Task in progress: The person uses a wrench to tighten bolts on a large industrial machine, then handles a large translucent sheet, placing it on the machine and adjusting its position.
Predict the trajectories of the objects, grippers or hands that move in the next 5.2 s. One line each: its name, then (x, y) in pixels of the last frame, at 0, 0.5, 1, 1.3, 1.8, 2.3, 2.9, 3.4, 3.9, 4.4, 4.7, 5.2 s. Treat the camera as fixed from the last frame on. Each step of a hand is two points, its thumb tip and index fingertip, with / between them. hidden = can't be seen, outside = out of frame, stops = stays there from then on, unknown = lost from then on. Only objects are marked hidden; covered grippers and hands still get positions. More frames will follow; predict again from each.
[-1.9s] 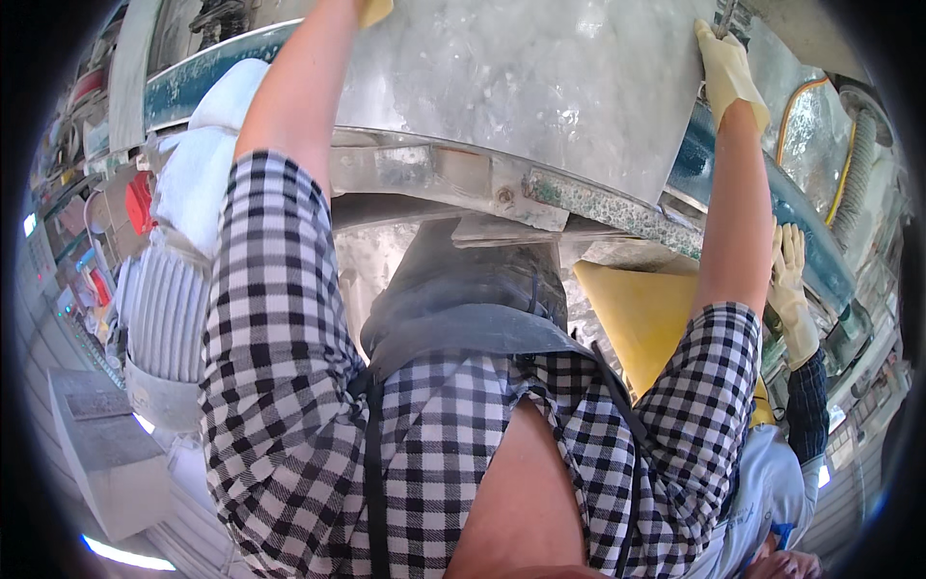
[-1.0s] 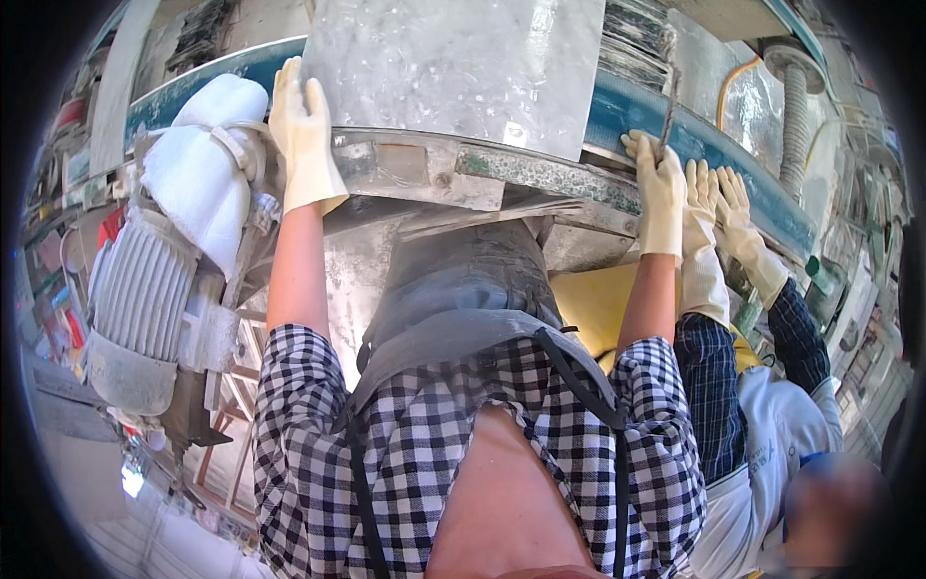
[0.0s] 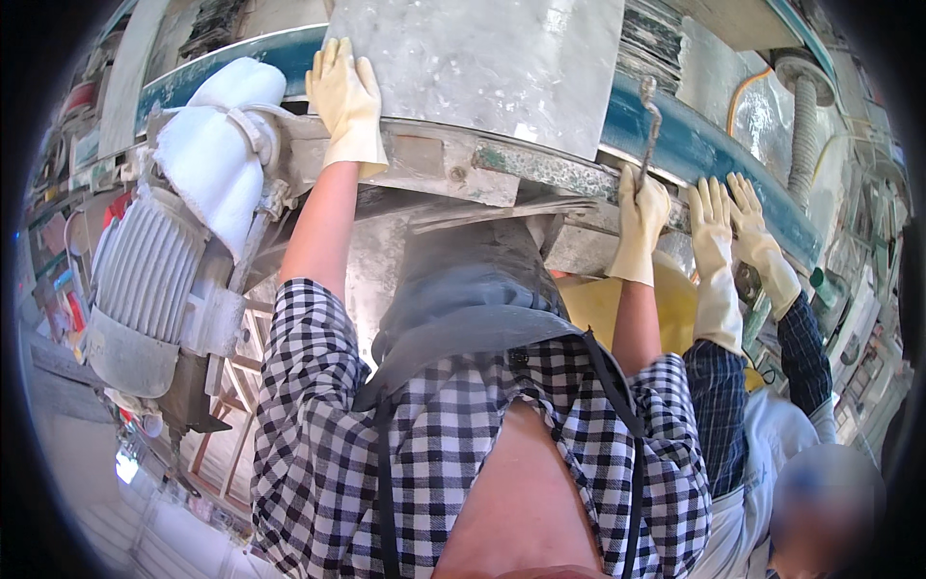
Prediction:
large grey marble slab: (485, 55) (479, 36) (476, 29) (488, 17) outside (483, 50) (473, 49) (477, 56) (505, 63) (487, 55) (484, 58) (488, 64)
metal ring wrench: (650, 145) (646, 140) (684, 133) (657, 45) (636, 8) (644, 7) (636, 10) (635, 13) (668, 35) (658, 25) (651, 19) (655, 17)
left hand: (361, 56)/(347, 39) (362, 52)/(353, 42) (301, 56)/(305, 39) (340, 58)/(331, 38) (351, 73)/(329, 51) (331, 68)/(338, 46) (328, 70)/(314, 51) outside outside outside outside outside
right hand: (625, 169)/(627, 171) (618, 158)/(612, 153) (644, 141)/(639, 129) (634, 56)/(638, 57) (608, 24)/(605, 40) (611, 18)/(614, 35) (610, 22)/(621, 40) (609, 17)/(617, 34) (643, 33)/(644, 50) (631, 14)/(626, 25) (627, 18)/(633, 33) (627, 25)/(631, 41)

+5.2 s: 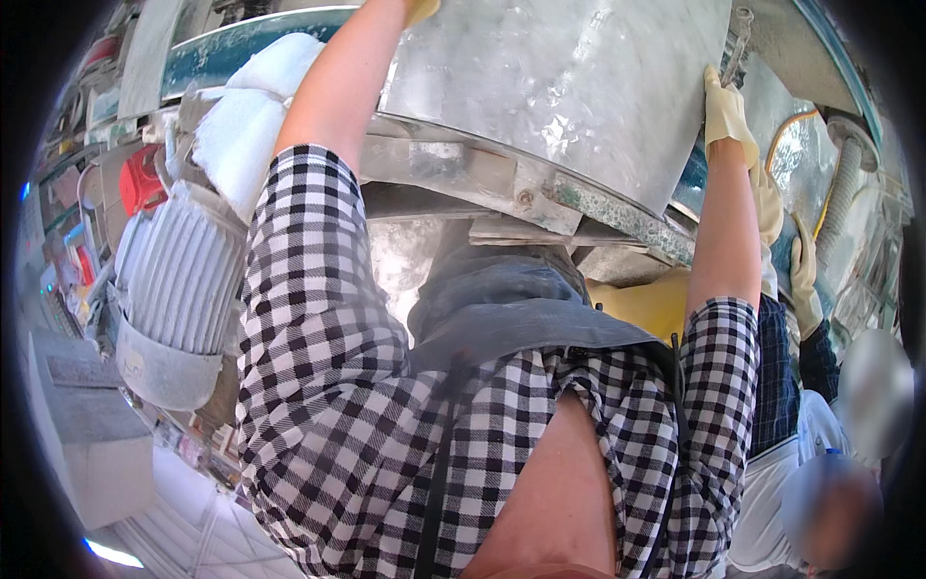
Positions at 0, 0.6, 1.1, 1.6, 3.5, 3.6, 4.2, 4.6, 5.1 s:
large grey marble slab: (557, 72) (577, 72) outside outside outside outside outside stops
metal ring wrench: (734, 61) (730, 54) (731, 58) (737, 61) (707, 48) (708, 45) outside outside outside
left hand: outside outside outside outside outside outside (672, 29)/(663, 1) outside (605, 15)/(594, 1)
right hand: (705, 63)/(703, 76) (702, 62)/(704, 72) (712, 64)/(709, 68) (722, 69)/(716, 75) (691, 59)/(689, 71) (692, 59)/(688, 69) (719, 5)/outside unknown

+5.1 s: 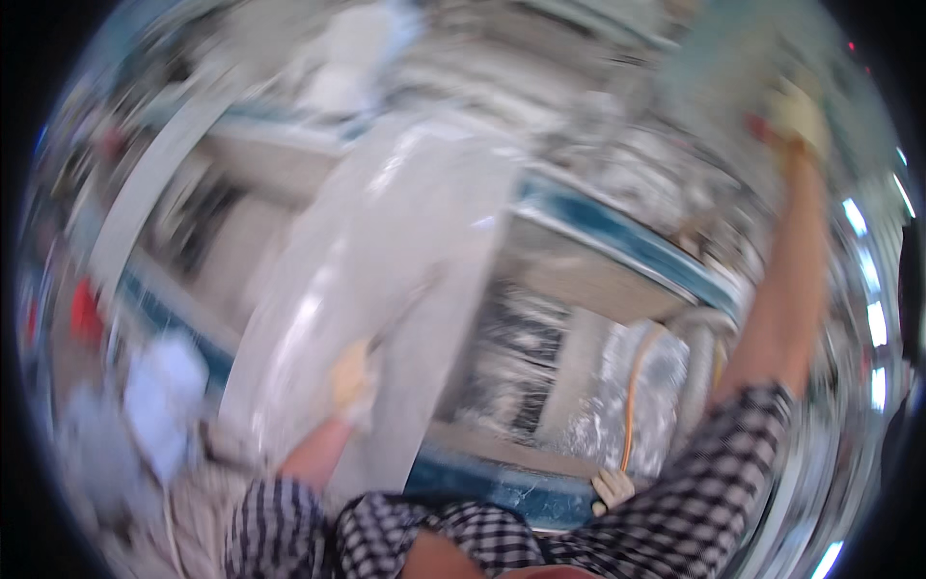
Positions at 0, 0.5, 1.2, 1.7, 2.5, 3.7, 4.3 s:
metal ring wrench: (398, 318) (403, 315) (405, 315) (411, 310) (312, 390) (343, 403) (339, 388)
left hand: (374, 355)/(372, 340) (389, 346)/(386, 341) (391, 346)/(387, 339) (397, 341)/(398, 334) (299, 419)/(311, 409) (328, 430)/(324, 427) (323, 427)/(319, 423)

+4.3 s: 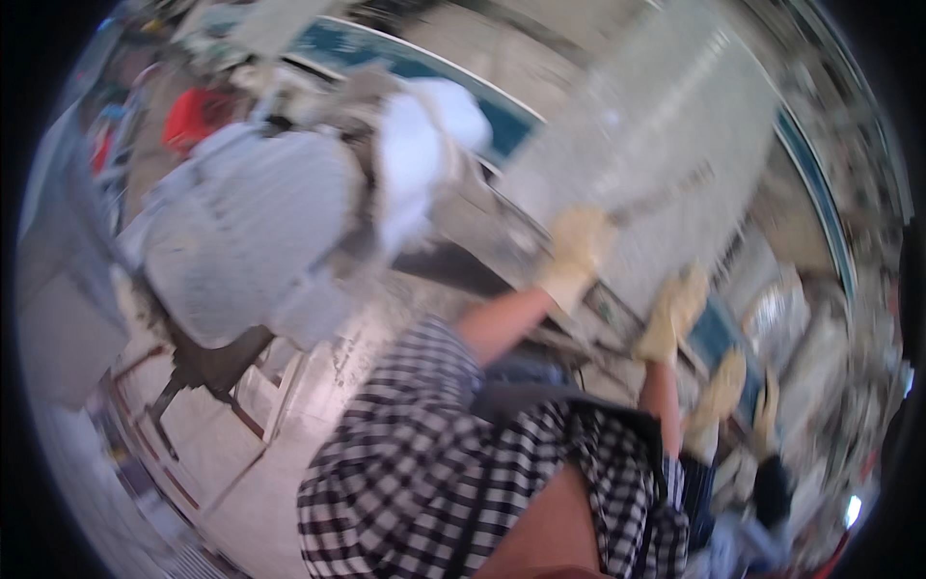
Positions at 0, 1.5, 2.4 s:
metal ring wrench: (651, 200) (629, 323) (715, 230)
left hand: (611, 234)/(601, 230) (589, 360)/(587, 381) (689, 244)/(690, 230)
right hand: (672, 277)/(692, 263) (607, 357)/(586, 340) (653, 310)/(660, 295)

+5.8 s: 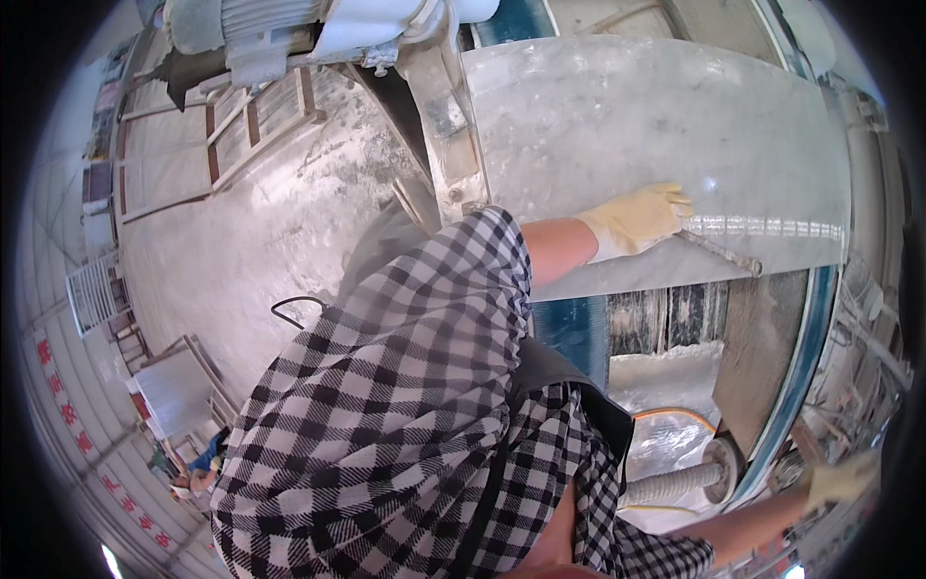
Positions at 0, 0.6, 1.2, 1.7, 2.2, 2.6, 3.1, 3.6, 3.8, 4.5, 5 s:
metal ring wrench: (705, 246) (708, 252) (615, 205) (477, 322) (439, 251) (470, 250) (445, 234) (396, 130) (431, 167) (482, 254) (448, 239)
left hand: (665, 235)/(675, 228) (676, 239)/(680, 230) (573, 210)/(570, 236) (422, 223)/(424, 236) (382, 166)/(392, 175) (350, 183)/(361, 190) (334, 164)/(343, 172) (304, 137)/(317, 143) (321, 143)/(335, 148) (343, 158)/(354, 164) (335, 150)/(346, 155)
right hand: (865, 442)/(877, 443) (696, 365)/(694, 354) (611, 289)/(613, 277) (455, 309)/(455, 307) (431, 251)/(421, 246) (467, 256)/(452, 261) (439, 233)/(420, 236) (440, 138)/(433, 127) (413, 168)/(414, 155) (482, 257)/(467, 270) (447, 237)/(427, 245)

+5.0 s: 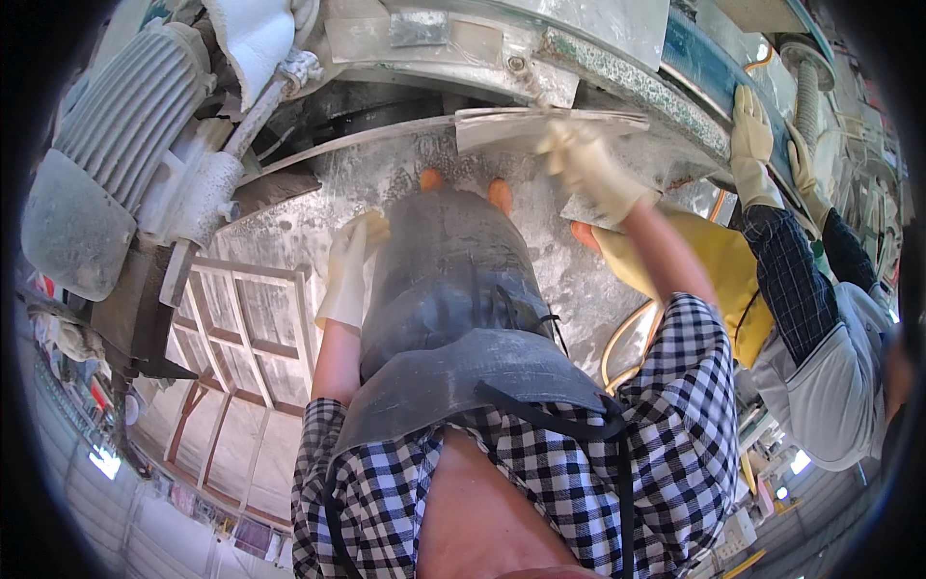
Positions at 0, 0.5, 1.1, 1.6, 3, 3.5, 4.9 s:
metal ring wrench: (547, 116) (478, 91) (573, 111) (564, 120) (490, 152) (560, 149) (494, 122)
left hand: (361, 221)/(374, 214) (337, 221)/(350, 214) (345, 208)/(357, 201) (460, 81)/(466, 59) outside outside outside
right hand: (545, 115)/(542, 144) (468, 111)/(446, 114) (570, 112)/(567, 134) (571, 123)/(565, 146) (491, 181)/(472, 186) (580, 167)/(570, 186) (500, 147)/(473, 168)

